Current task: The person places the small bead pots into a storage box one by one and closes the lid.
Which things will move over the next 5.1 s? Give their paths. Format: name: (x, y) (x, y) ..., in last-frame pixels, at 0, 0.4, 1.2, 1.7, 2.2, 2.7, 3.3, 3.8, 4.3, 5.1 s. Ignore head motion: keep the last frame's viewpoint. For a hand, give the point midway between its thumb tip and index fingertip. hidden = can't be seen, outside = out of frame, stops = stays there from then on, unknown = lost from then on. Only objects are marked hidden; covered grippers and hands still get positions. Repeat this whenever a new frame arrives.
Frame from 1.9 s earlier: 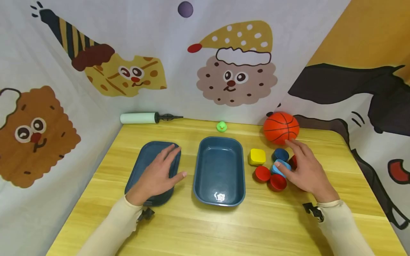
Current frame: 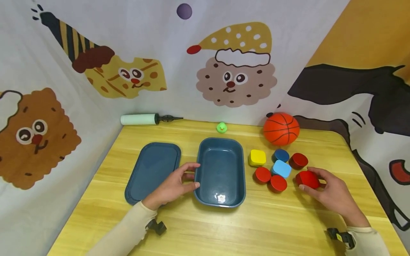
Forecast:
red square bead pot: (307, 181) (302, 175) (271, 165) (248, 169) (225, 175) (213, 186) (206, 190) stops
right hand: (305, 179) (301, 174) (272, 165) (247, 171) (222, 177) (209, 188) (204, 193) (207, 186) (225, 169) (275, 148)

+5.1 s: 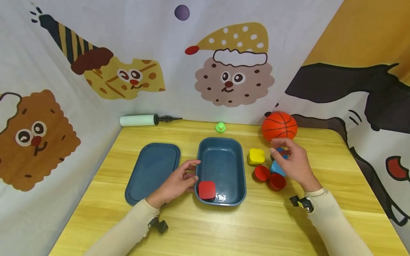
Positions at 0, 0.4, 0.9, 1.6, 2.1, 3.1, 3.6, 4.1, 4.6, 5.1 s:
red round bead pot: (296, 158) (296, 158) (296, 158) (296, 158) (299, 154) (276, 147) (253, 151) (235, 165) (223, 182) (222, 187)
right hand: (274, 146) (294, 145) (299, 150) (297, 155) (299, 150) (275, 145) (252, 150) (232, 164) (220, 183) (220, 191)

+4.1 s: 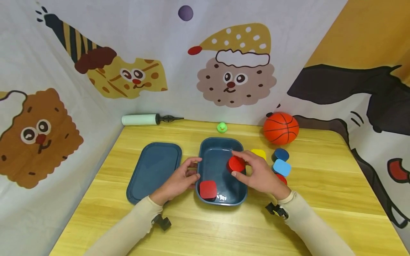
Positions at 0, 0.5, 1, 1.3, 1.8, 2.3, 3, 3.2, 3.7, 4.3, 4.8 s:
red round bead pot: (236, 165) (224, 182) (223, 187) stops
right hand: (233, 164) (221, 183) (221, 191) (221, 192) (223, 184) (240, 167) (281, 151) (287, 151) (284, 153) stops

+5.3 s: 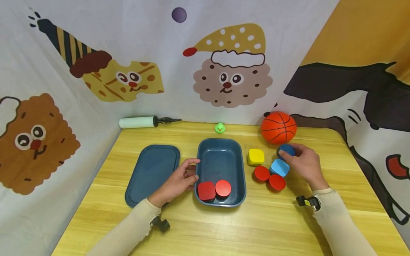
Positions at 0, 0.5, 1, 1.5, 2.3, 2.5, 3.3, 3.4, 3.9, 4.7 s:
blue round bead pot: (286, 151) (282, 150) (268, 149) (247, 152) (217, 164) (212, 167) (206, 175) stops
right hand: (287, 148) (283, 146) (269, 147) (246, 151) (216, 165) (211, 169) (204, 175) (204, 174) (208, 169) (236, 154)

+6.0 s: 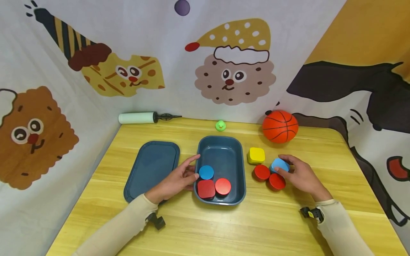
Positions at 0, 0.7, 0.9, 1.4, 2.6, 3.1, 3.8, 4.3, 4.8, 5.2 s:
light blue square bead pot: (279, 166) (281, 165) (281, 163) (277, 159) (236, 156) (225, 164) (222, 172) stops
right hand: (279, 162) (279, 162) (280, 161) (275, 157) (233, 155) (221, 164) (218, 174) (224, 166) (244, 156) (264, 158)

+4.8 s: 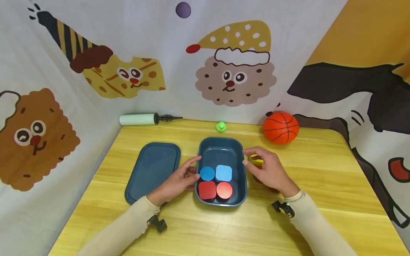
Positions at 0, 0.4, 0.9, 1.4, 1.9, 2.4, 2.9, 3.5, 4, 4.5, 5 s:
red round bead pot: (278, 183) (278, 183) (278, 183) (277, 182) (278, 182) (281, 178) (277, 170) (258, 157) (232, 151) (217, 152) (213, 158)
right hand: (245, 158) (265, 159) (274, 168) (275, 177) (274, 183) (277, 178) (273, 169) (256, 157) (229, 152) (215, 152) (211, 158)

